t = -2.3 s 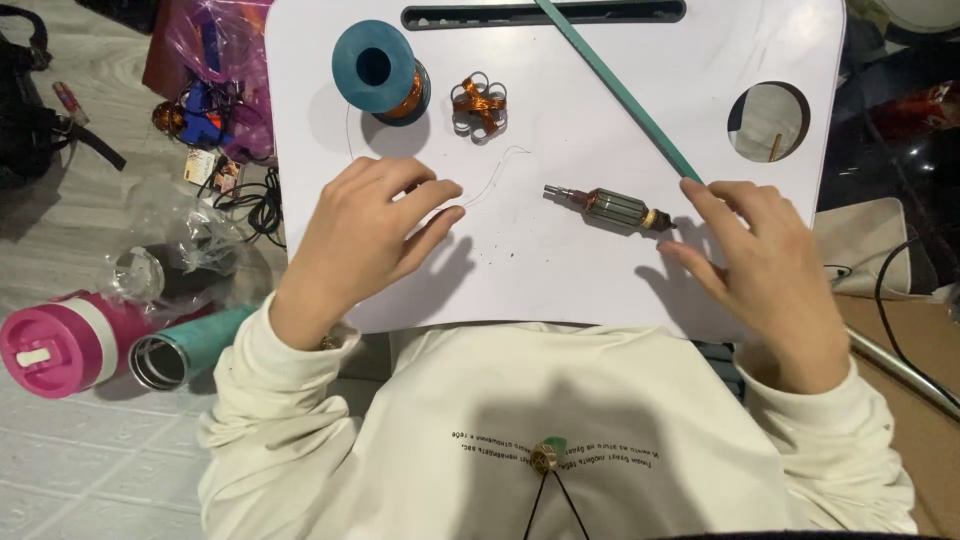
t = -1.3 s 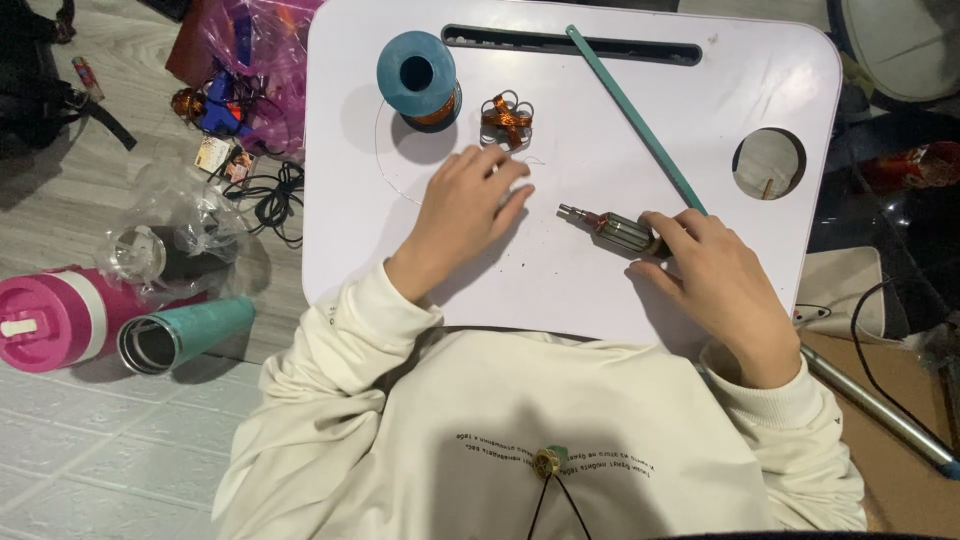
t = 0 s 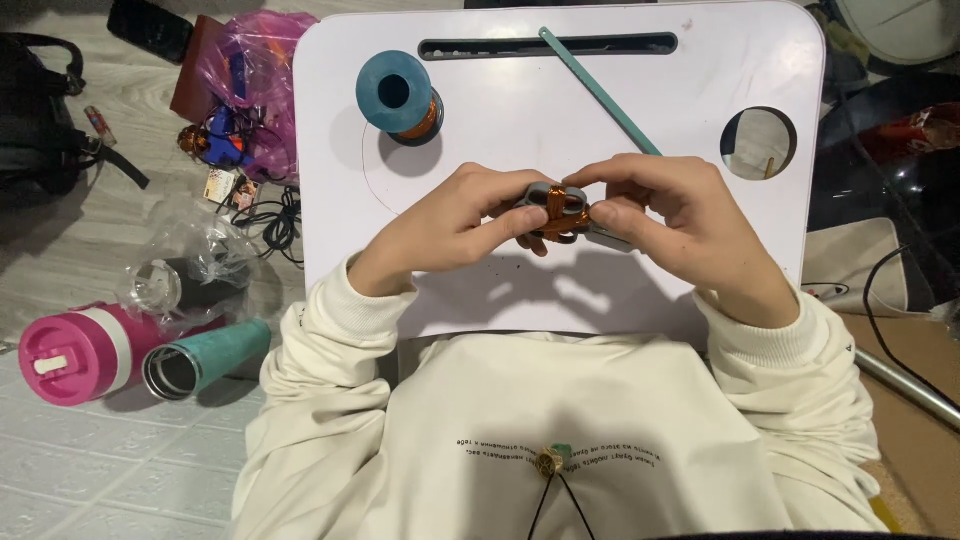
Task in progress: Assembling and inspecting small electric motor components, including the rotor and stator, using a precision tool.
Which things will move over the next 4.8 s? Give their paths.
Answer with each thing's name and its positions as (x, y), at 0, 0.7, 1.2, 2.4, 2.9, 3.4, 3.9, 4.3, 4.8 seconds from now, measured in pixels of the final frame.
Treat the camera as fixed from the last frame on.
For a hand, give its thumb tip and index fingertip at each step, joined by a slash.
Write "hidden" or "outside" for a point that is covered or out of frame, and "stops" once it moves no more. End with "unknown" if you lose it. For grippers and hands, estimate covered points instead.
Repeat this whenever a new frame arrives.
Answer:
copper-wound stator core: (554, 210) (550, 214) (555, 185) (556, 187) (553, 173) (567, 160) (559, 167) (563, 167) (561, 182)
left hand: (544, 212)/(564, 216) (545, 212)/(551, 230) (545, 197)/(562, 176) (542, 186)/(558, 169) (541, 184)/(548, 139) (535, 182)/(545, 171) (538, 189)/(554, 185) (542, 180)/(561, 180) (458, 135)/(485, 126)
right hand: (595, 205)/(572, 187) (588, 217)/(585, 178) (554, 219)/(552, 211) (577, 199)/(584, 149) (572, 179)/(570, 159) (579, 164)/(580, 150) (569, 167)/(572, 144) (572, 162)/(569, 141) (570, 172)/(565, 154)

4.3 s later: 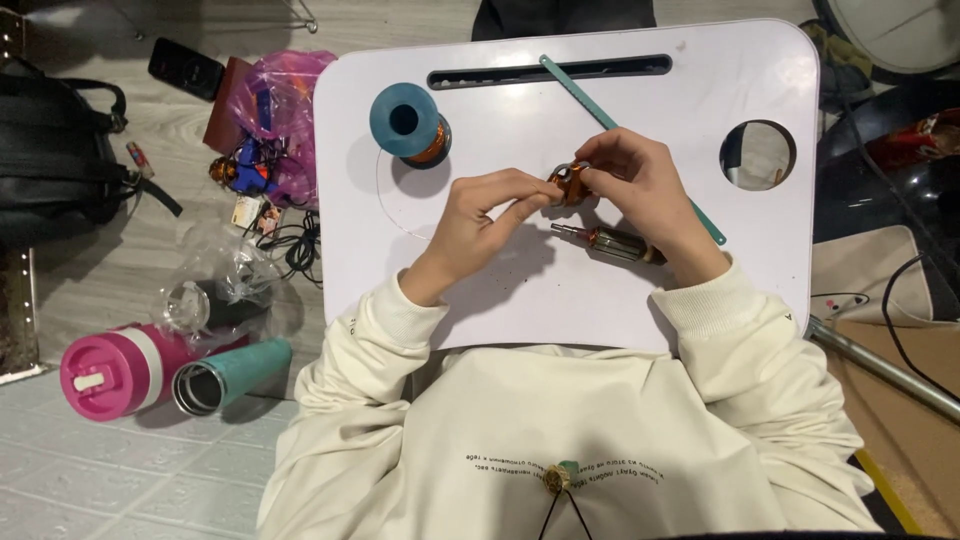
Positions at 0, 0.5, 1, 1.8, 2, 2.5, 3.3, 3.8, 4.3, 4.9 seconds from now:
thin copper wire strand: hidden (512, 181) (527, 187) (537, 200) (540, 204) (540, 204) hidden hidden hidden (510, 217)
left hand: (544, 194)/(562, 194) (463, 155)/(488, 146) (496, 170)/(521, 167) (553, 204)/(578, 196) (524, 237)/(550, 230) (539, 211)/(549, 201) (545, 221)/(544, 217) (533, 226)/(533, 219) (520, 212)/(517, 208) (491, 194)/(487, 196)
right hand: (575, 177)/(572, 157) (573, 187)/(569, 171) (580, 176)/(568, 166) (569, 213)/(560, 208) (570, 214)/(562, 214) (563, 224)/(560, 219) (556, 222)/(553, 217) (552, 222)/(552, 224) stops

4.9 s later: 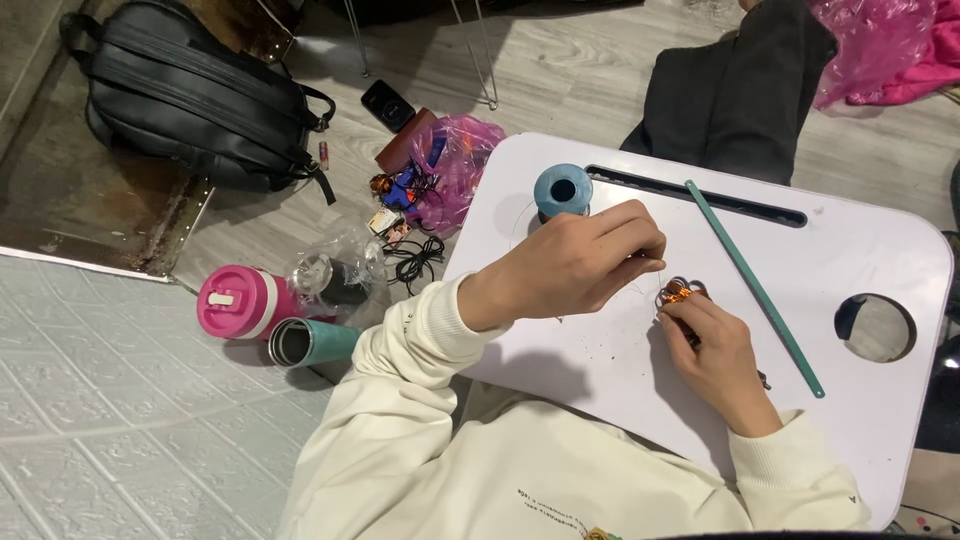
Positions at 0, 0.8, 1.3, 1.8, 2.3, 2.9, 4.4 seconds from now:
cylindrical motor rotor: (691, 334) (691, 334) (691, 334) (697, 356) (707, 368) (782, 359) (835, 262)
thin copper wire strand: (660, 280) (644, 261) (653, 395) (630, 365) (648, 299) hidden hidden
left hand: (657, 256)/(656, 255) (632, 228)/(634, 222) (616, 306)/(641, 272) (648, 339)/(657, 335) (633, 316)/(644, 309) (677, 288)/(681, 298) (785, 234)/(771, 225)
right hand: (663, 314)/(661, 314) (662, 313)/(660, 313) (665, 321)/(665, 319) (681, 341)/(685, 327) (712, 382)/(725, 355) (796, 360)/(800, 333) (873, 243)/(817, 221)

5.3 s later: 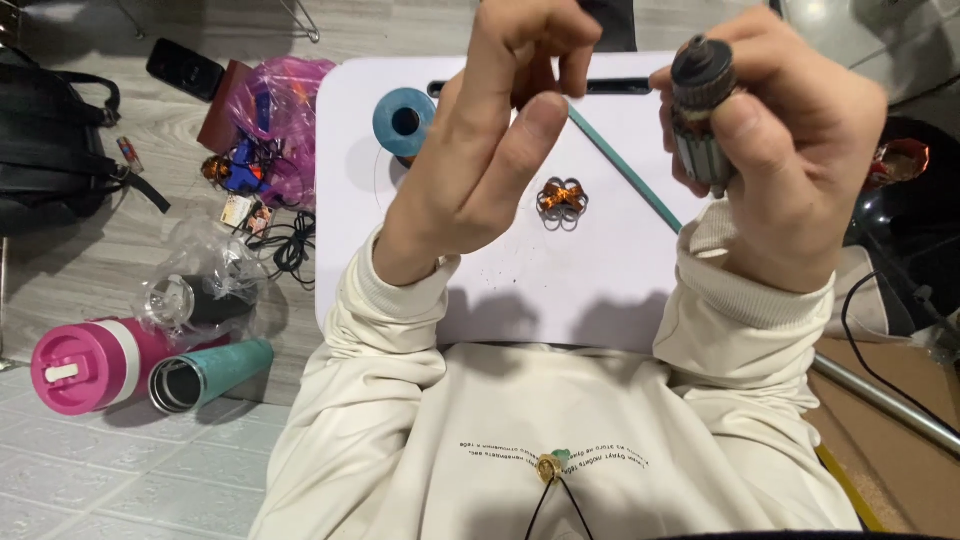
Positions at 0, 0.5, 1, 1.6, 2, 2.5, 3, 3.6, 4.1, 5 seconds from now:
cylindrical motor rotor: (702, 120) (691, 143) (627, 192) (651, 188) (668, 150) (681, 114) (689, 160) (685, 178) (678, 184) (678, 185)
thin copper wire strand: hidden hidden hidden hidden hidden hidden (595, 139) (602, 179) (594, 171) (595, 175)
left hand: (557, 102)/(583, 34) (605, 109)/(584, 125) (563, 79)/(562, 84) (579, 151)/(601, 113) (573, 165)/(579, 70) (574, 150)/(595, 106) (571, 137)/(569, 148) (584, 168)/(574, 148) (592, 166)/(559, 151) (596, 170)/(568, 156)
right hand: (725, 97)/(676, 80) (699, 119)/(654, 110) (614, 214)/(609, 83) (631, 206)/(612, 144) (647, 166)/(657, 88) (651, 130)/(660, 66) (633, 170)/(662, 102) (631, 182)/(669, 120) (622, 186)/(658, 125) (620, 188)/(657, 125)

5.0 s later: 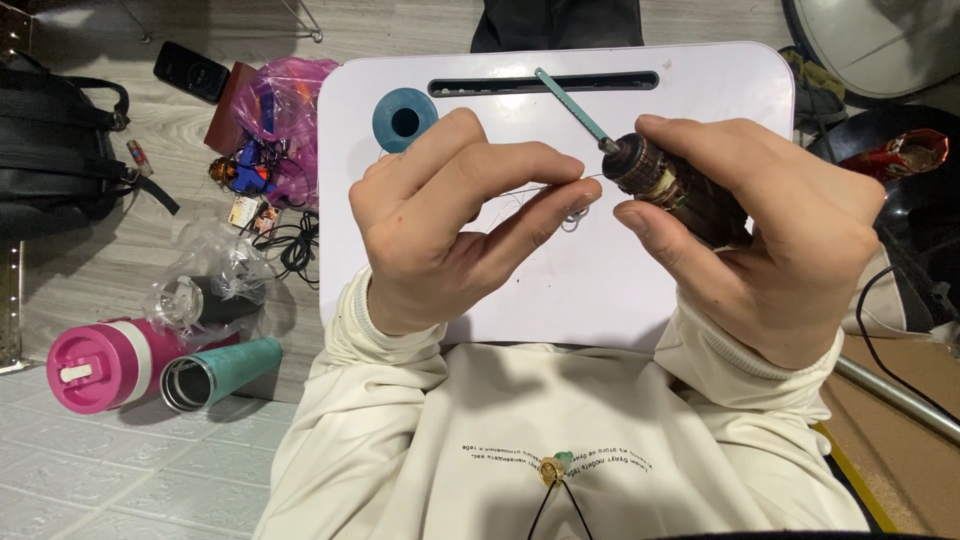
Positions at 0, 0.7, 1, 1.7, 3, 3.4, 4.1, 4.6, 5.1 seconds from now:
left hand: (590, 175)/(560, 161) (590, 181)/(567, 167) (588, 178)/(569, 169) (588, 182)/(578, 175) (589, 178)/(574, 170) (587, 181)/(573, 175) (577, 187)/(562, 178) (579, 192)/(568, 182) (583, 190)/(570, 180)
right hand: (618, 192)/(654, 126) (613, 199)/(644, 135) (614, 198)/(643, 132) (610, 197)/(637, 133) (610, 195)/(633, 132) (610, 197)/(633, 134) stops

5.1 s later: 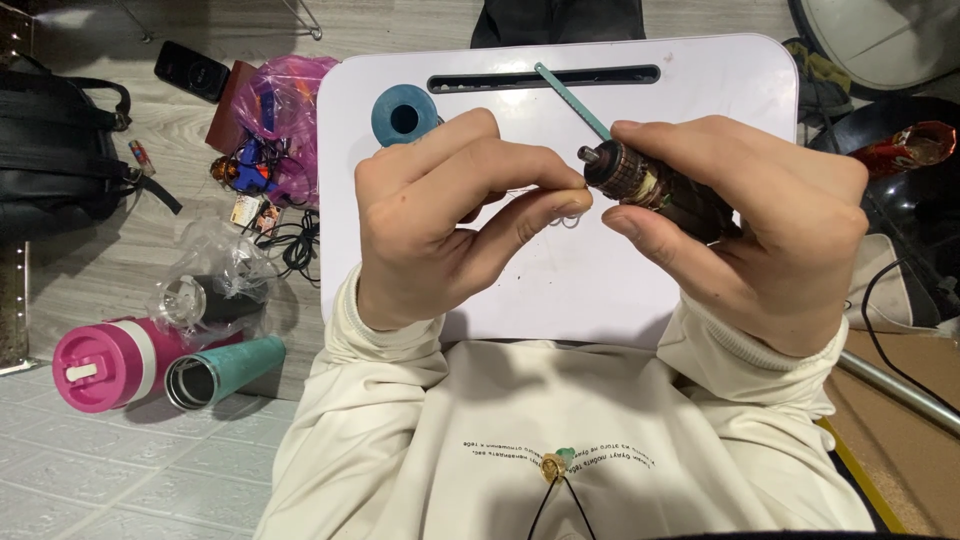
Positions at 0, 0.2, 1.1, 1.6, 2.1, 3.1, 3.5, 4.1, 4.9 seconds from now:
cylindrical motor rotor: (660, 189) (661, 189) (658, 194) (655, 195) (669, 194) (675, 200) stops
thin copper wire strand: (586, 186) (588, 188) hidden hidden hidden (609, 208) (619, 209) hidden hidden
left hand: (579, 185)/(566, 176) (581, 187)/(566, 178) (588, 188)/(570, 179) (588, 190)/(574, 174) (602, 200)/(584, 179) (601, 197)/(584, 200) (612, 212)/(600, 206) (613, 221)/(622, 208) (557, 186)/(628, 213)
right hand: (608, 197)/(626, 134) (607, 201)/(627, 134) (606, 207)/(622, 137) (602, 202)/(620, 138) (611, 186)/(616, 154) (630, 192)/(626, 166) (651, 205)/(637, 158) (651, 206)/(632, 165) (668, 205)/(626, 174)

